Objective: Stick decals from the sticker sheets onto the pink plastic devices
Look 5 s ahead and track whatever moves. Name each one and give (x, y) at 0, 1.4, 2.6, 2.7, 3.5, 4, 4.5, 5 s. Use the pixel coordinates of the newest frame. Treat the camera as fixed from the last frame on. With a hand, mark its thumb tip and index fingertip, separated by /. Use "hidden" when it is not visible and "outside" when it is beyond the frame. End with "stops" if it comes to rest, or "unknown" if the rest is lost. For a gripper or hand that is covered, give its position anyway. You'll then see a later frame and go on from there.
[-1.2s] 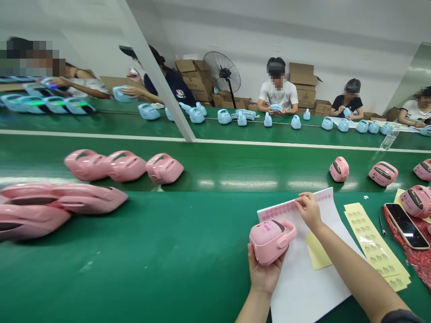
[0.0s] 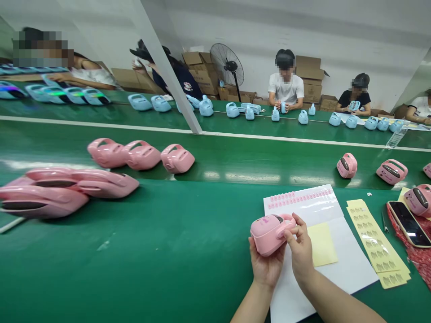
pink plastic device with handle: (269, 234) (267, 234) (302, 249) (301, 249) (305, 248) (298, 221) (302, 156) (304, 151)
left hand: (251, 237)/(269, 223) (250, 238)/(263, 219) (302, 268)/(293, 233) (303, 269)/(293, 232) (292, 267)/(289, 228) (276, 223)/(292, 210) (304, 224)/(307, 223) (314, 269)/(329, 242)
right hand: (284, 230)/(283, 236) (297, 194)/(292, 188) (304, 236)/(300, 242) (304, 236)/(300, 241) (316, 226)/(302, 214) (311, 234)/(309, 214) (305, 167)/(302, 163) (348, 190)/(345, 185)

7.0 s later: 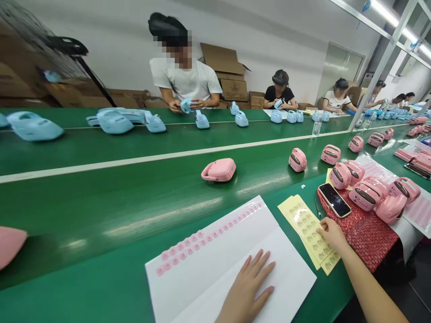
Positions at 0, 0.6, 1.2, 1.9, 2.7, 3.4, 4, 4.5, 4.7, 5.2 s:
pink plastic device with handle: (220, 170) (220, 170) (220, 170) (220, 170) (224, 174) (259, 176) (255, 181) stops
yellow sticker sheet with decals: (306, 230) (305, 231) (305, 231) (256, 262) (245, 274) (250, 294) (260, 291) (275, 276) (274, 277) (277, 280)
left hand: (268, 286)/(277, 263) (292, 214)/(290, 215) (287, 208)/(280, 214) (236, 219)/(229, 224) (221, 263)/(225, 265) (218, 260)/(222, 253) (232, 269)/(236, 255) (243, 266)/(243, 256) stops
right hand: (319, 229)/(319, 228) (319, 228)/(319, 229) (314, 252)/(318, 223) (321, 240)/(318, 228) (225, 181)/(220, 179) (277, 176)/(279, 174) (247, 242)/(244, 239) (250, 238)/(247, 237) stops

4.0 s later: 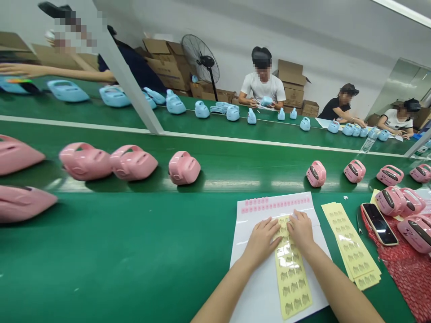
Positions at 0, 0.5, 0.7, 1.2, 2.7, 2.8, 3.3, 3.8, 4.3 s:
pink plastic device with handle: (184, 168) (184, 168) (184, 168) (184, 168) (184, 168) (184, 168) (197, 168) (214, 176) (273, 226)
yellow sticker sheet with decals: (292, 267) (305, 263) (305, 264) (306, 267) (305, 269) (305, 269) (302, 267) stops
left hand: (279, 237)/(282, 229) (286, 239)/(286, 231) (286, 239)/(286, 232) (287, 240)/(287, 232) (287, 241)/(288, 233) (288, 242)/(288, 234) (217, 176)/(217, 175) (226, 180)/(228, 182) (257, 262)/(258, 257)
right hand: (290, 223)/(288, 219) (293, 221)/(290, 219) (293, 221)/(289, 221) (294, 222)/(291, 220) (293, 221)/(292, 223) (294, 221)/(292, 224) (293, 226)/(295, 213) (288, 223)/(296, 206) (290, 215)/(299, 197)

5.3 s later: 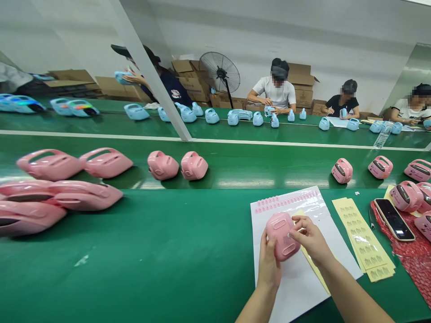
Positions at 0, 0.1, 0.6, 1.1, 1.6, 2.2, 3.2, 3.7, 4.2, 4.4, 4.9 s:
pink plastic device with handle: (283, 236) (283, 236) (283, 236) (284, 237) (284, 234) (271, 235) (253, 226) (254, 226) (251, 227) (253, 226) (278, 230)
left hand: (273, 231)/(274, 223) (274, 231)/(274, 224) (275, 232)/(272, 225) (276, 232)/(269, 227) (282, 234)/(269, 228) (256, 229)/(264, 217) (241, 233)/(254, 217) (242, 233)/(255, 218) (238, 236)/(254, 219) (240, 235)/(256, 219) (282, 247)/(267, 219)
right hand: (290, 232)/(294, 235) (288, 232)/(292, 235) (290, 231)/(291, 234) (302, 226)/(298, 229) (295, 234)/(292, 238) (299, 215)/(294, 215) (266, 220)/(268, 224) (267, 219)/(267, 224) (275, 202)/(276, 192) (275, 202)/(271, 202) (284, 208)/(286, 211)

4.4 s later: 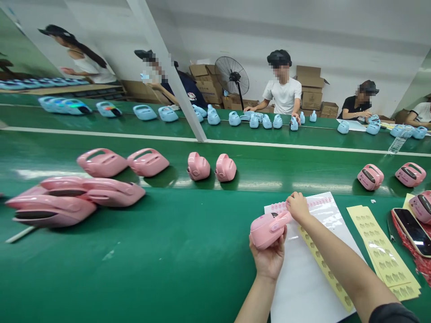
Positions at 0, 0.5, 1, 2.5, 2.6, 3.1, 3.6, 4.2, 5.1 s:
pink plastic device with handle: (268, 229) (295, 234) (300, 237) (301, 196) (311, 177) (328, 169) (340, 169) stops
pink plastic device with handle: (226, 168) (226, 168) (226, 168) (226, 168) (226, 168) (235, 164) (274, 171) (298, 245) (299, 238)
left hand: (255, 237)/(270, 222) (296, 252)/(281, 222) (297, 255)/(290, 226) (279, 231)/(295, 230) (287, 233)/(298, 236) (239, 172)/(231, 167) (280, 185)/(279, 187) (261, 241)/(280, 230) (280, 224)/(280, 220)
right hand: (288, 204)/(284, 204) (299, 213)/(301, 215) (298, 231)/(299, 233) (312, 193)/(312, 193) (316, 180)/(317, 176) (332, 176)/(337, 167) (305, 193)/(308, 183) (304, 227)/(293, 218) (310, 220)/(314, 223)

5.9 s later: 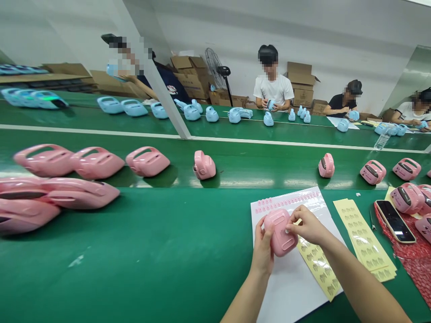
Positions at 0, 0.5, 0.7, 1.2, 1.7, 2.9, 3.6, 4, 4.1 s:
pink plastic device with handle: (280, 232) (278, 230) (267, 232) (248, 233) (241, 229) (239, 233) (273, 234) (279, 237) (279, 237)
left hand: (272, 222)/(268, 217) (267, 219)/(267, 217) (254, 220)/(262, 215) (231, 234)/(244, 217) (229, 237)/(240, 218) (228, 238)/(240, 221) (274, 253)/(258, 227) (280, 260)/(270, 231) (281, 260)/(270, 231)
right hand: (285, 229)/(288, 228) (293, 216)/(292, 219) (296, 215)/(295, 217) (276, 206)/(272, 198) (266, 211)/(266, 214) (270, 205)/(269, 197) (280, 219)/(281, 220) (285, 232)/(283, 233) (285, 232)/(284, 233)

